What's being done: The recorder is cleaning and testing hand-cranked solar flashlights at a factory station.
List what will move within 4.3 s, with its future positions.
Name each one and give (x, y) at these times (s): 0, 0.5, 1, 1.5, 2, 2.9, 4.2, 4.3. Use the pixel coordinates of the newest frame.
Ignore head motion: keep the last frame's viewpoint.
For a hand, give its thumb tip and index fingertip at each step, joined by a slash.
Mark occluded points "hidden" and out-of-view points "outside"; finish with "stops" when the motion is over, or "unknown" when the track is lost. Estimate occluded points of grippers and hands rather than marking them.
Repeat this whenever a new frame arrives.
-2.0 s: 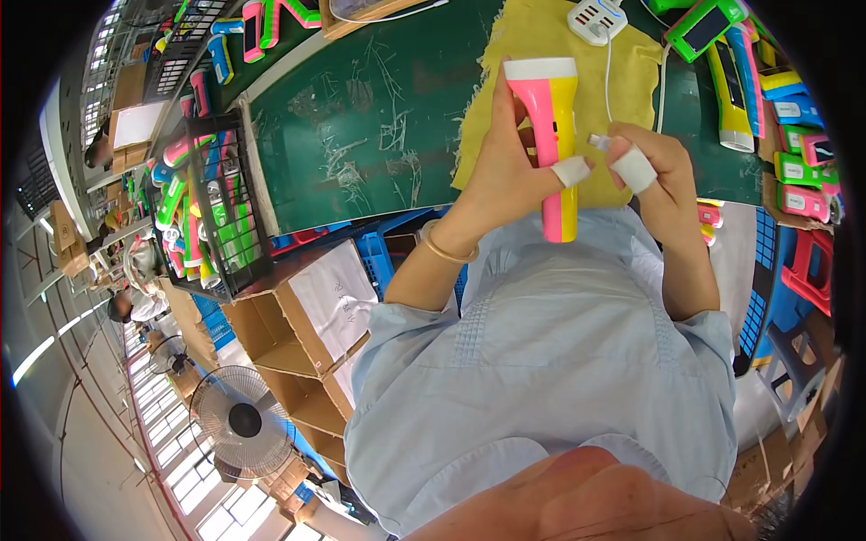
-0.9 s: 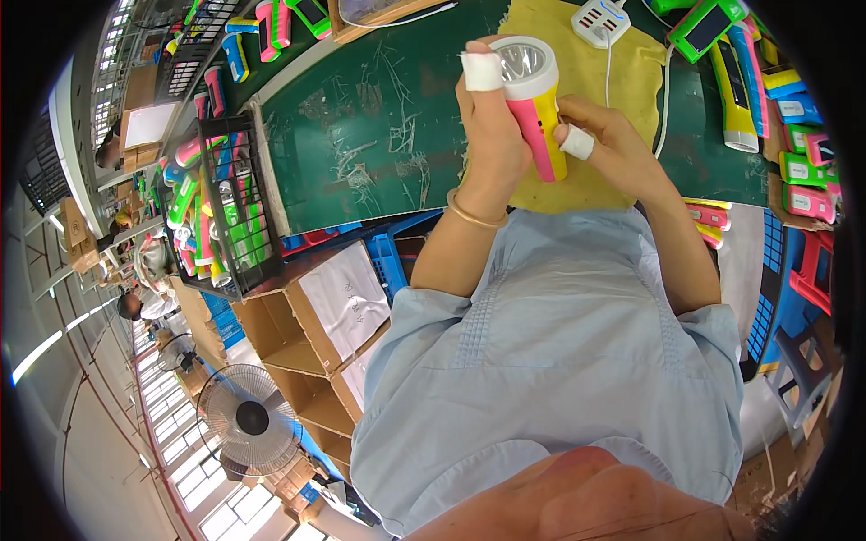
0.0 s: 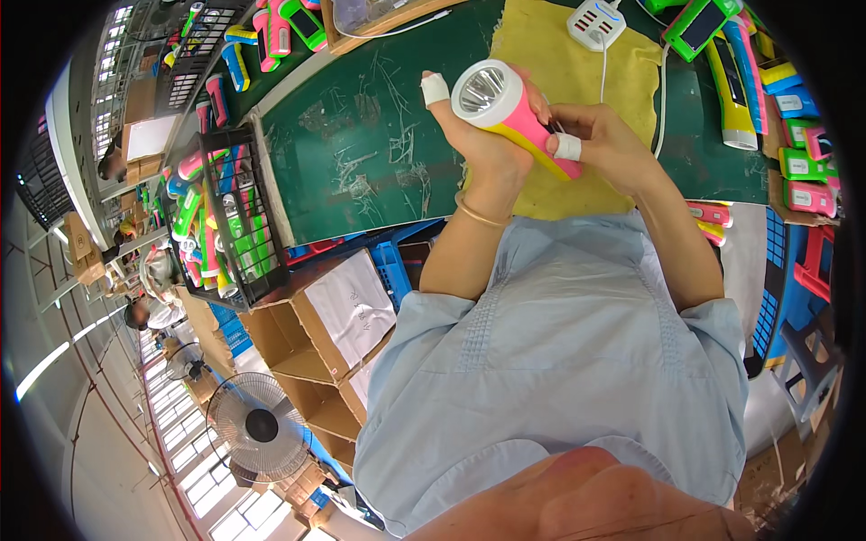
pink and yellow flashlight: (521, 122) hidden (769, 78) (761, 63) stops
pink and green flashlight: (303, 23) (303, 23) (303, 23) (293, 19) (565, 94) (514, 76) (479, 115) (480, 117)
white USB charging cable: (602, 88) (700, 73) (714, 116) (708, 138) (644, 123) (655, 104) (614, 142) (613, 137)
white multi-port USB hub: (595, 23) (610, 31) (649, 67) (646, 56) (639, 50) stops
left hand: (421, 80)/(519, 77) (426, 17)/(469, 15) (340, 45)/(334, 40) (291, 27)/(310, 22) (528, 144)/(538, 121) (513, 47)/(510, 36) (386, 73)/(478, 42) (383, 83)/(483, 47)

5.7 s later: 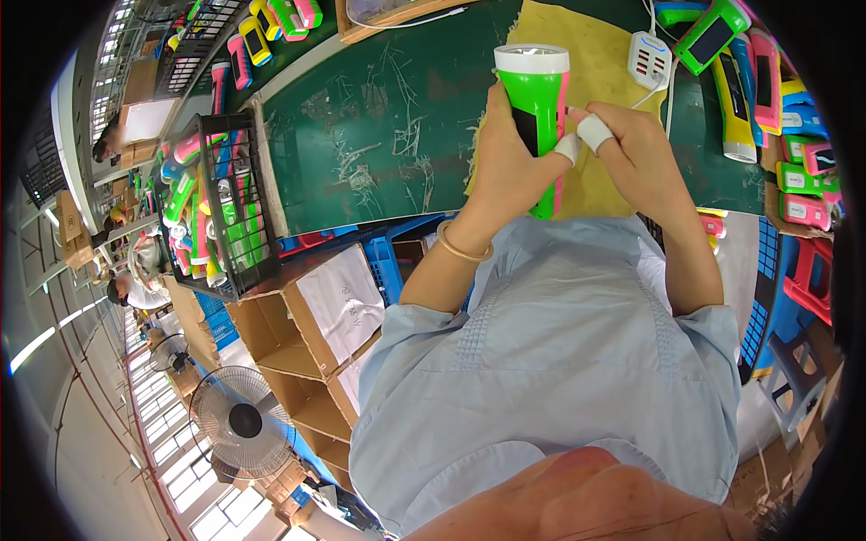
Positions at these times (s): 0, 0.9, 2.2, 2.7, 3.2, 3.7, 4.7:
pink and green flashlight: (537, 128) (188, 172) hidden hidden hidden hidden hidden
green and pink flashlight: hidden hidden (537, 134) (542, 82) (511, 52) (540, 102) (529, 108)
white USB charging cable: (639, 103) (616, 139) (623, 132) (646, 125) (608, 133) (630, 91) (626, 112)
left hand: (572, 142)/(533, 92) (174, 180)/(191, 163) (545, 123)/(539, 94) (539, 35)/(554, 41) (543, 48)/(449, 3) (532, 55)/(549, 68) (488, 77)/(536, 57)
right hand: (593, 134)/(588, 133) (642, 110)/(627, 77) (565, 167)/(556, 139) (618, 161)/(603, 145) (639, 132)/(624, 119) (584, 120)/(578, 107) (543, 163)/(568, 139)

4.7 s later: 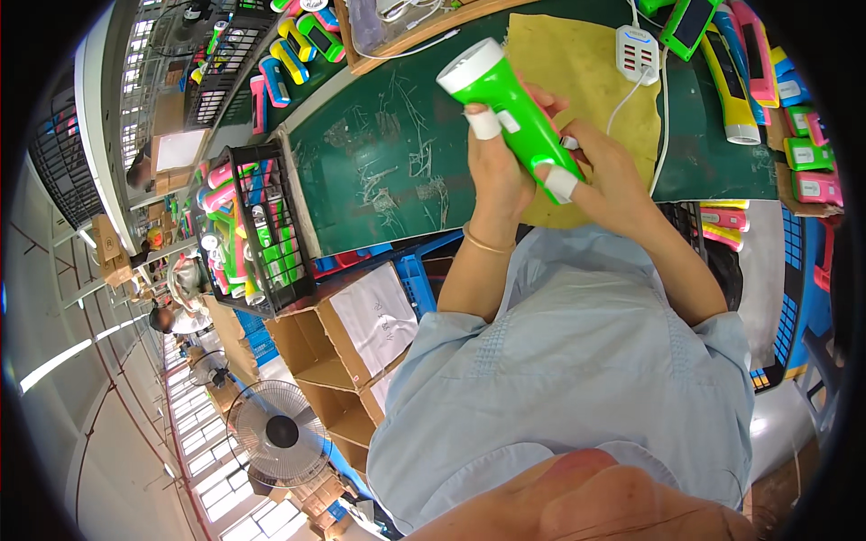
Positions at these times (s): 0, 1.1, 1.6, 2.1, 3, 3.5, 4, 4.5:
green and pink flashlight: (518, 122) (536, 146) (535, 135) (530, 135) (571, 189) (537, 137) (543, 137) (523, 130)
white USB charging cable: (616, 111) (614, 108) (617, 105) (615, 99) (580, 97) (617, 111) (614, 118) (625, 112)
left hand: (470, 100)/(519, 72) (573, 157)/(538, 108) (571, 150)/(518, 103) (567, 140)/(513, 104) (598, 185)/(599, 167) (441, 78)/(532, 77) (454, 68)/(547, 83) (438, 96)/(521, 93)
right hand: (541, 174)/(565, 147) (589, 147)/(577, 156) (569, 134)/(579, 139) (565, 128)/(576, 132) (574, 99)/(573, 114) (554, 160)/(536, 139) (544, 160)/(536, 148) (547, 147)/(538, 123)

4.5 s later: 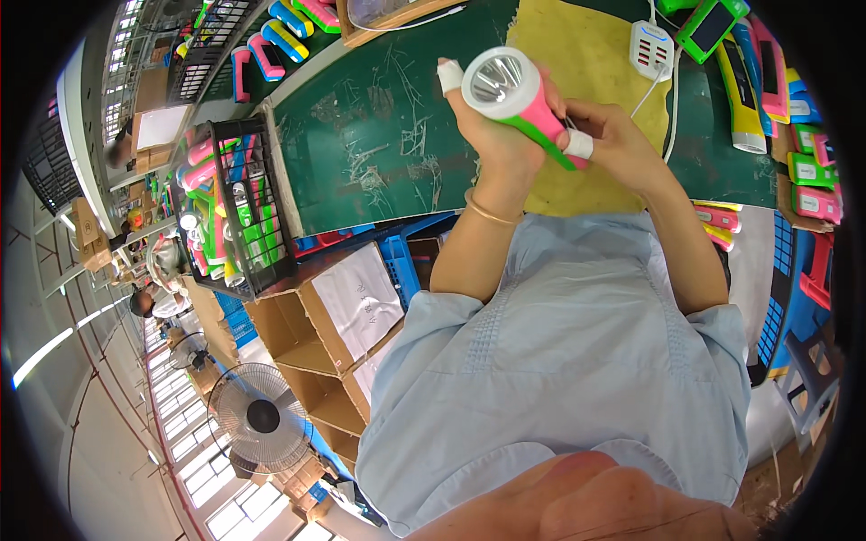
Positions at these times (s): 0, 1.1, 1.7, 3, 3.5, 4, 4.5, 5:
pink and green flashlight: hidden outside (308, 9) (536, 74) (511, 51) (535, 85) (506, 79) (555, 95)
white USB charging cable: (637, 105) (739, 39) (724, 60) (656, 130) (667, 116) (632, 83) (624, 104) (647, 110)
white multi-port USB hub: (651, 50) (687, 62) (699, 57) (669, 58) stops
left hand: (442, 71)/(533, 75) (457, 36)/(468, 29) (340, 20)/(312, 29) (533, 27)/(563, 34) (521, 32)/(486, 10) (527, 42)/(551, 44) (487, 27)/(537, 36) (501, 72)/(557, 52)

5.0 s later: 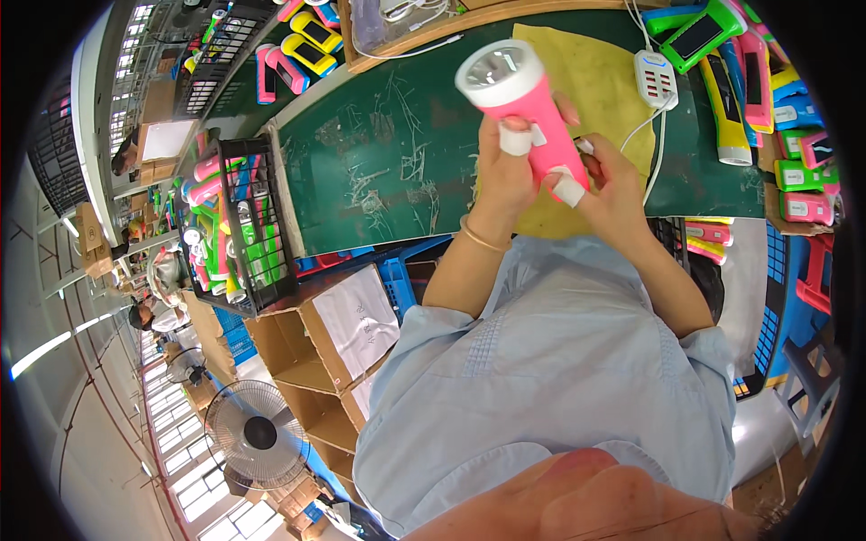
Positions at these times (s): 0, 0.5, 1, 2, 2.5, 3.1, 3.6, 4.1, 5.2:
pink and green flashlight: (537, 128) (530, 164) (527, 160) (539, 144) (521, 137) (533, 130) (521, 127) (538, 134) (518, 144)
white USB charging cable: (632, 133) (640, 136) (636, 140) (640, 129) (650, 122) (628, 126) (637, 139) (633, 130) (628, 138)
left hand: (493, 104)/(546, 82) (526, 147)/(568, 107) (560, 139)/(545, 118) (585, 156)/(539, 109) (544, 108)/(526, 89) (468, 67)/(521, 79) (437, 91)/(514, 77) (509, 83)/(547, 92) (448, 77)/(533, 91)
right hand: (547, 189)/(573, 155) (606, 175)/(592, 178) (604, 165)/(602, 189) (591, 146)/(591, 150) (628, 148)/(600, 114) (549, 146)/(533, 127) (555, 144)/(560, 121) (558, 139)/(542, 137) (541, 163)/(530, 147)

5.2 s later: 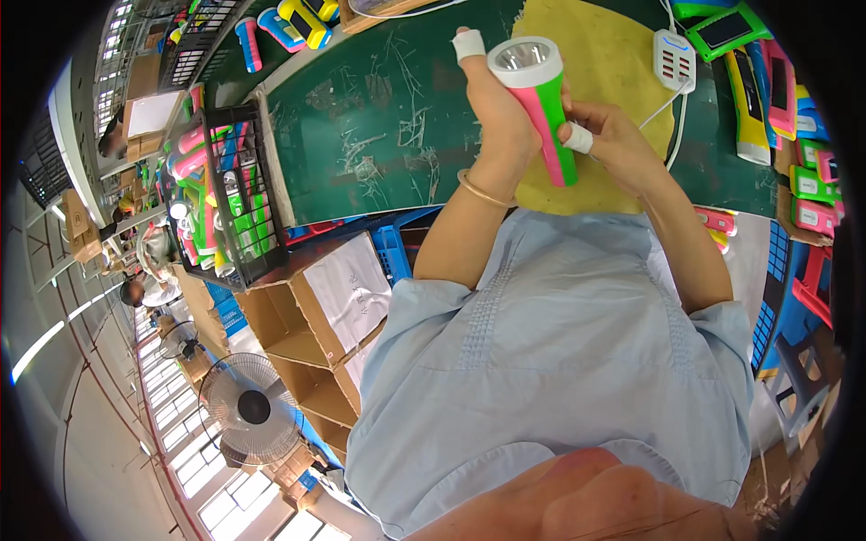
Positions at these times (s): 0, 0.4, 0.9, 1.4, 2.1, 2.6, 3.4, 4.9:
pink and green flashlight: (543, 115) (559, 109) (575, 143) (584, 168) (571, 147) (639, 80) hidden hidden
white USB charging cable: (649, 119) (662, 130) (631, 65) (635, 76) (647, 85) (685, 127) (752, 48) (748, 150)
white multi-port USB hub: (674, 61) (674, 61) (674, 61) (674, 61) (674, 61) (674, 61) (683, 60) (693, 73)
left hand: (457, 36)/(552, 59) (570, 71)/(573, 56) (612, 155)/(585, 118) (622, 175)/(613, 152) (599, 143)/(589, 106) (612, 101)/(594, 50) (546, 81)/(556, 72) (535, 88)/(541, 78)
right hand: (556, 135)/(542, 117) (600, 128)/(591, 141) (574, 89)/(582, 82) (592, 102)/(590, 98) (598, 65)/(579, 78) (649, 120)/(634, 114) unknown

